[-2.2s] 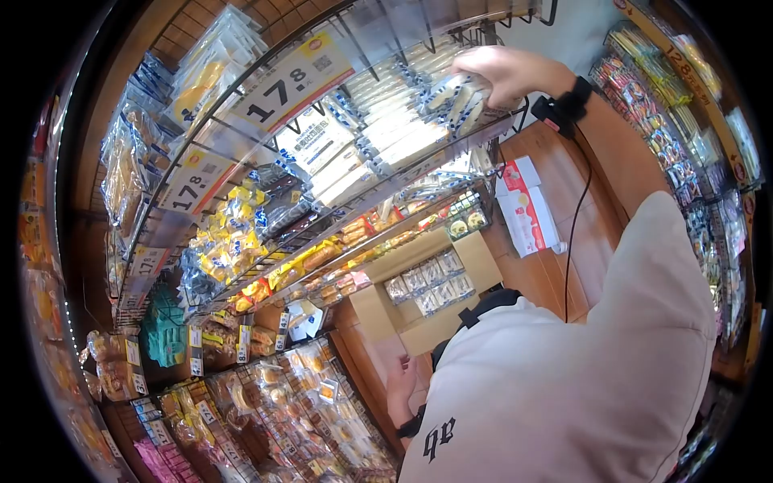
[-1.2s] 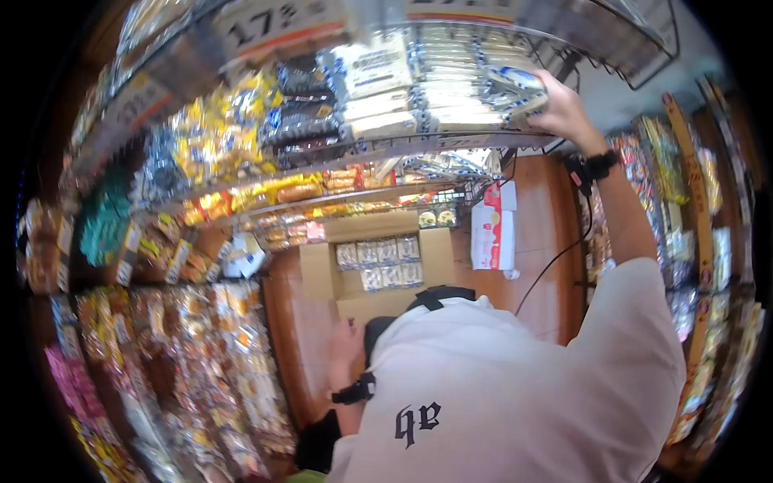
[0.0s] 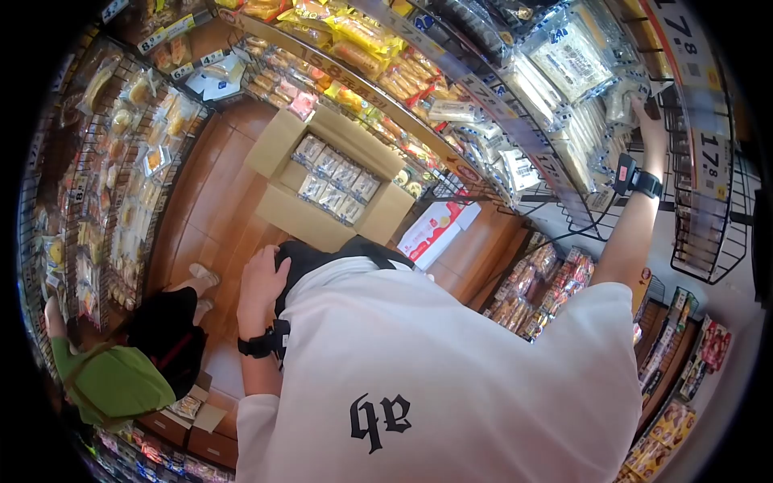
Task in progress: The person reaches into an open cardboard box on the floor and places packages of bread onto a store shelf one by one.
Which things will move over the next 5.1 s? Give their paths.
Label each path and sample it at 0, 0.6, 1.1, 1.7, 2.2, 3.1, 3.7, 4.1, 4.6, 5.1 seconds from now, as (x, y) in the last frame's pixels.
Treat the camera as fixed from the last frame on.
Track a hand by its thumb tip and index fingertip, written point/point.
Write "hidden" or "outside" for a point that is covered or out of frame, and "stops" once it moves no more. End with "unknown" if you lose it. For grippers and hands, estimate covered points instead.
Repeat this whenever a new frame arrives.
bunch of white and blue bread packs: (626, 106) (631, 110) (629, 122) (625, 99) (620, 90) (620, 93) (620, 93) hidden hidden hidden
white and blue bread pack: hidden hidden hidden hidden hidden hidden (607, 195) (622, 165) (606, 114) (615, 152)
right hand: (627, 99)/(637, 103) (621, 119)/(638, 126) (629, 127)/(636, 121) (614, 102)/(615, 95) (616, 87)/(616, 86) (637, 90)/(648, 74) (614, 205)/(627, 196) (636, 170)/(647, 155) (607, 98)/(619, 114) (615, 151)/(626, 147)

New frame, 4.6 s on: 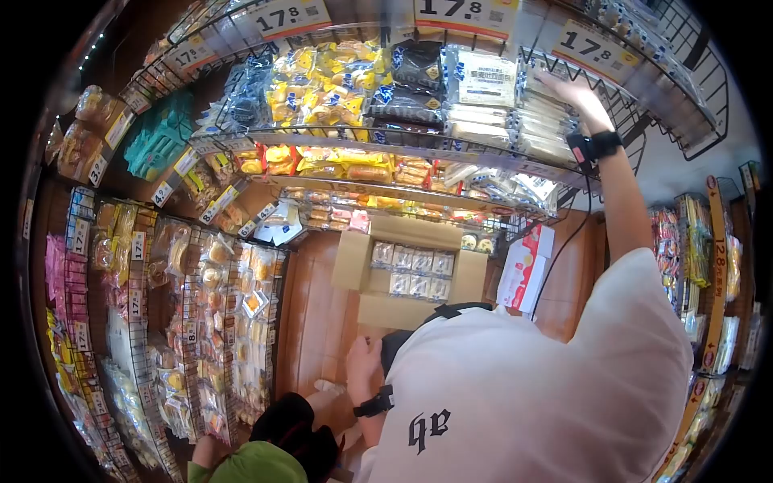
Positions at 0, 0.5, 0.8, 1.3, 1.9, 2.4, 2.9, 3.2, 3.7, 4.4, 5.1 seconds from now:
white and blue bread pack: (550, 87) (581, 109) (586, 111) hidden hidden hidden hidden hidden hidden hidden hidden
white and blue toast bread pack: hidden hidden (585, 132) (587, 136) (603, 124) (551, 97) (540, 95) (549, 98) (542, 97) stops
left hand: (378, 342)/(367, 338) (379, 332)/(368, 329) (389, 333)/(377, 328) (384, 332)/(372, 328) (380, 336)/(368, 332) (375, 341)/(363, 336) (381, 338)/(369, 334) (381, 335)/(369, 331) (381, 333)/(370, 329) (389, 329)/(377, 323) (415, 319)/(402, 311)
right hand: (532, 78)/(559, 76) (577, 109)/(586, 97) (596, 153)/(596, 114) (598, 154)/(594, 126) (610, 137)/(624, 125) (566, 91)/(562, 88) (523, 97)/(572, 80) (538, 113)/(584, 77) (448, 106)/(460, 85) (511, 96)/(546, 78) (589, 122)/(597, 121)

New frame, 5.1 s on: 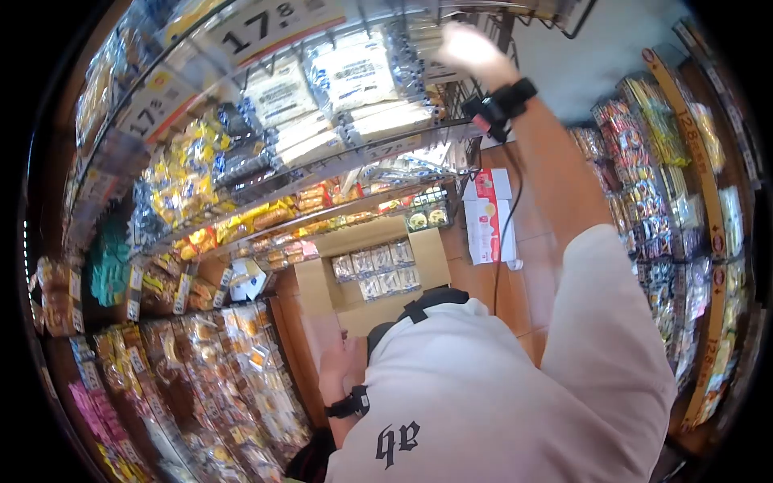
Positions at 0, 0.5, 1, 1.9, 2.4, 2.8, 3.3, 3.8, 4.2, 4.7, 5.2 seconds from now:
small stack of white bread packs: (437, 58) (430, 53) (450, 59) (447, 68) (445, 73) (447, 83) (439, 87) (444, 93) (456, 92) (449, 89) (449, 89)
left hand: (356, 338)/(345, 332) (352, 353)/(341, 350) (340, 357)/(331, 354) (342, 365)/(337, 365) (338, 359)/(329, 358) (340, 360)/(332, 358) (344, 360)/(337, 358) (344, 355)/(335, 352) (343, 359)/(335, 358) (342, 362)/(337, 361) (343, 372)/(337, 373)
right hand: (430, 62)/(443, 55) (445, 73)/(436, 37) (437, 68)/(433, 37) (432, 60)/(423, 22) (432, 65)/(417, 27) (429, 81)/(406, 39) (457, 107)/(412, 62) (472, 108)/(419, 70) (399, 67)/(427, 65) (413, 44)/(424, 43) (435, 22)/(434, 17)

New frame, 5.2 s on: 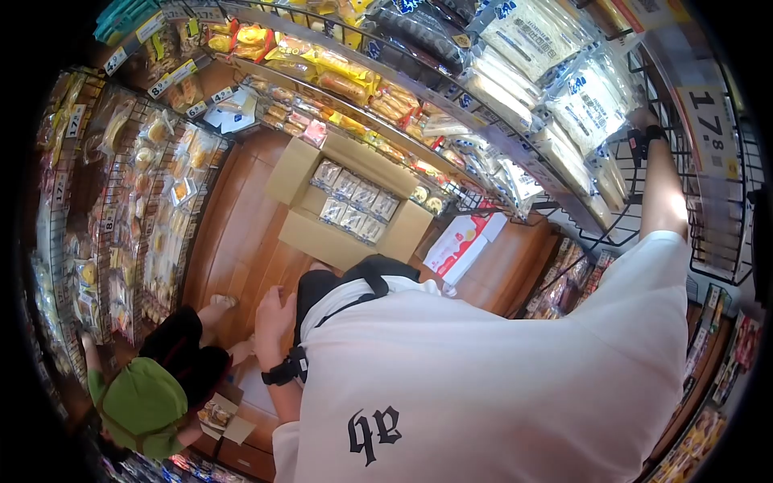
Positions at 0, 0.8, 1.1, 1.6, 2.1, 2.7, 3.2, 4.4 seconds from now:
left hand: (290, 295)/(279, 289) (298, 286)/(285, 277) (302, 286)/(291, 277) (301, 297)/(288, 289) (301, 292)/(290, 285) (290, 292)/(280, 287) (288, 328)/(281, 321) (288, 307)/(289, 297)
right hand: (620, 118)/(621, 113) (613, 146)/(611, 111) (616, 158)/(612, 122) (617, 142)/(620, 127) (617, 125)/(618, 123) (616, 120)/(618, 123) (455, 230)/(464, 209) (405, 297)/(400, 276)

